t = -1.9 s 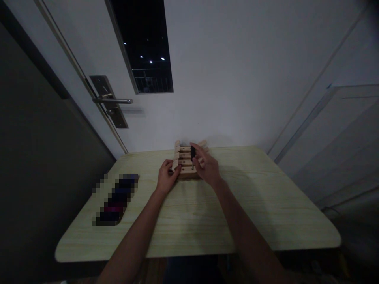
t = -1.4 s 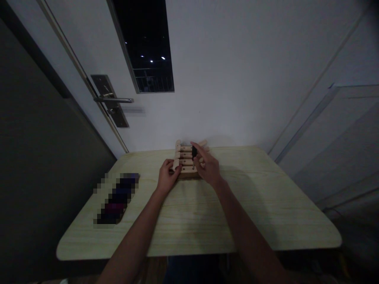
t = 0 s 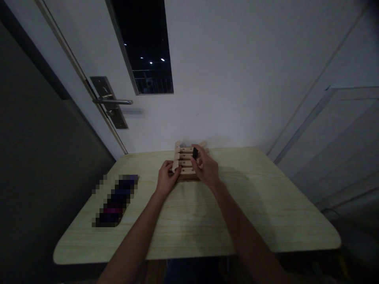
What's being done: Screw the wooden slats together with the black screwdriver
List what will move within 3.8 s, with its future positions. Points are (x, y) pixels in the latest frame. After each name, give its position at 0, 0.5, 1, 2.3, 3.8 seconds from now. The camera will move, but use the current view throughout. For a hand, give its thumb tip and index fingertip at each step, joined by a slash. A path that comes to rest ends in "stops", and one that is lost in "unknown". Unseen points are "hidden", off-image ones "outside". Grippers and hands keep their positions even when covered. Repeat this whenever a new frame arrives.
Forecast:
left hand: (181, 167)/(181, 168) (181, 169)/(178, 160) (179, 171)/(185, 165) (170, 165)/(172, 166) (178, 167)/(178, 162)

